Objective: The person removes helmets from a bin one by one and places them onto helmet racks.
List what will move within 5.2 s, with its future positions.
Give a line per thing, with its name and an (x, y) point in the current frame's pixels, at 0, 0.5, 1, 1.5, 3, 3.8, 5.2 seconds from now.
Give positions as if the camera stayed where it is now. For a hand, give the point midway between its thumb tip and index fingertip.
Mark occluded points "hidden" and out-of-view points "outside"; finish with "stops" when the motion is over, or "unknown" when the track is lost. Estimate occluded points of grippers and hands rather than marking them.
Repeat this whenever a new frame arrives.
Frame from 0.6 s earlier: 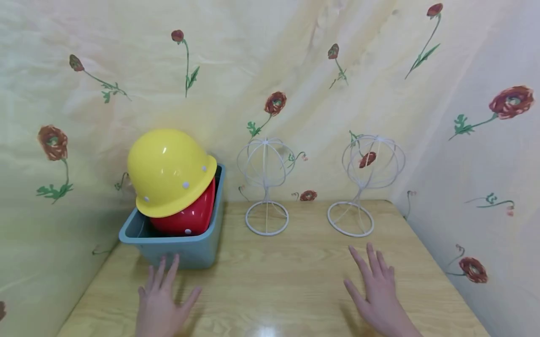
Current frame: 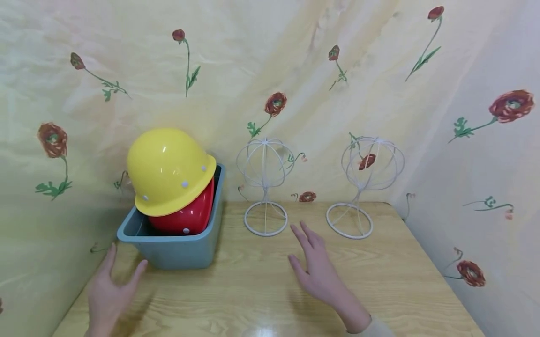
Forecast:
yellow helmet: (169, 170) (169, 170) (169, 170) (169, 170) (173, 165) (171, 160) (209, 119)
left hand: (137, 253) (133, 233) (135, 220) (142, 219) stops
right hand: (300, 241) (268, 226) (240, 215) (216, 208) (180, 194) (173, 182) (233, 161)

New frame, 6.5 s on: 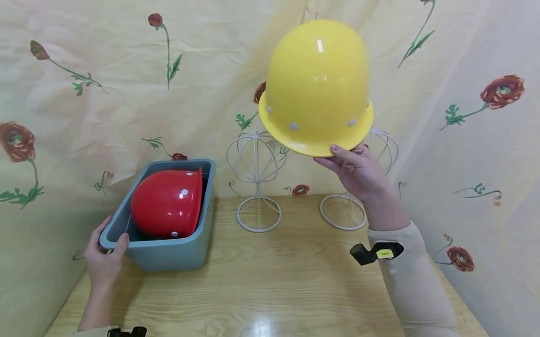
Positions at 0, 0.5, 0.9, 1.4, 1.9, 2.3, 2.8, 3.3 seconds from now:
yellow helmet: (317, 89) (341, 89) (359, 91) (376, 100) (383, 111) (383, 118) (380, 127) (376, 133)
right hand: (337, 141) (359, 140) (377, 140) (390, 144) (399, 150) (399, 156) (397, 161) (396, 166)

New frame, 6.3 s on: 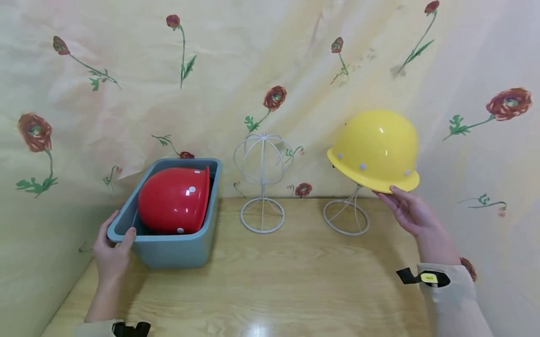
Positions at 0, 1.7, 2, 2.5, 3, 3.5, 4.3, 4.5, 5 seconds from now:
right hand: (398, 182) (394, 194) (397, 192) (402, 191) (404, 191) (396, 195) (368, 208) (363, 210) (347, 215)

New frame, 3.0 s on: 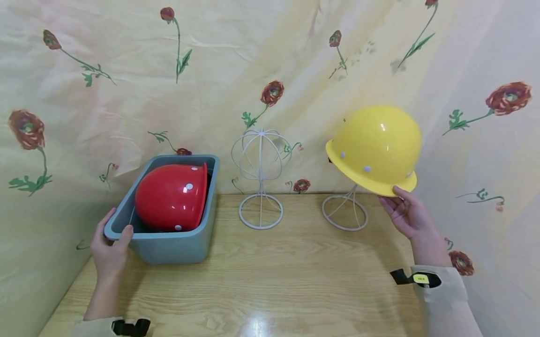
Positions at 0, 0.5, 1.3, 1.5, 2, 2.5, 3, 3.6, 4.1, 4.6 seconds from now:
right hand: (402, 187) (394, 192) (366, 205) (361, 207) (345, 211) (336, 216) (327, 218) (309, 220) (294, 223) (284, 224)

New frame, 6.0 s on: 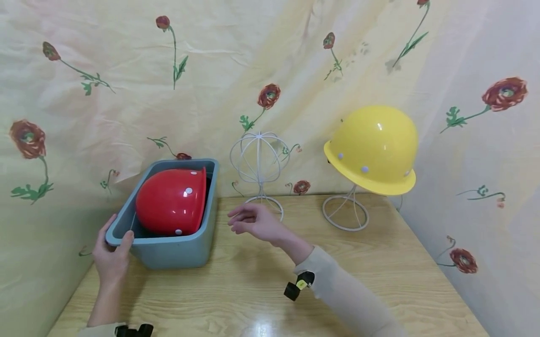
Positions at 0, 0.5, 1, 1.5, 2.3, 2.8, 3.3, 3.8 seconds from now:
right hand: (240, 221) (232, 221) (226, 221) (219, 221) (205, 222) (201, 207) stops

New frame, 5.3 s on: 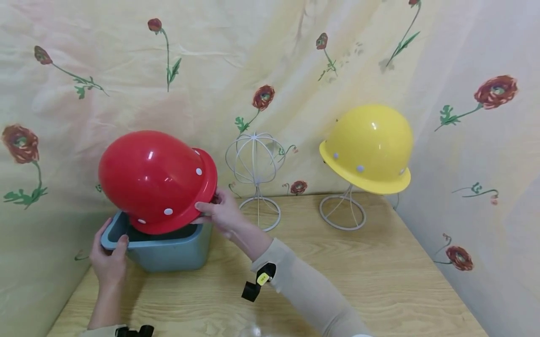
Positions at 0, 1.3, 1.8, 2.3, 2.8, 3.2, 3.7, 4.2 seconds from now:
red helmet: (157, 182) (166, 157) (170, 145) (186, 126) (214, 106) (237, 91) (252, 96) (259, 101)
right hand: (202, 194) (201, 179) (205, 170) (217, 156) (235, 143) (253, 131) (265, 133) (268, 136)

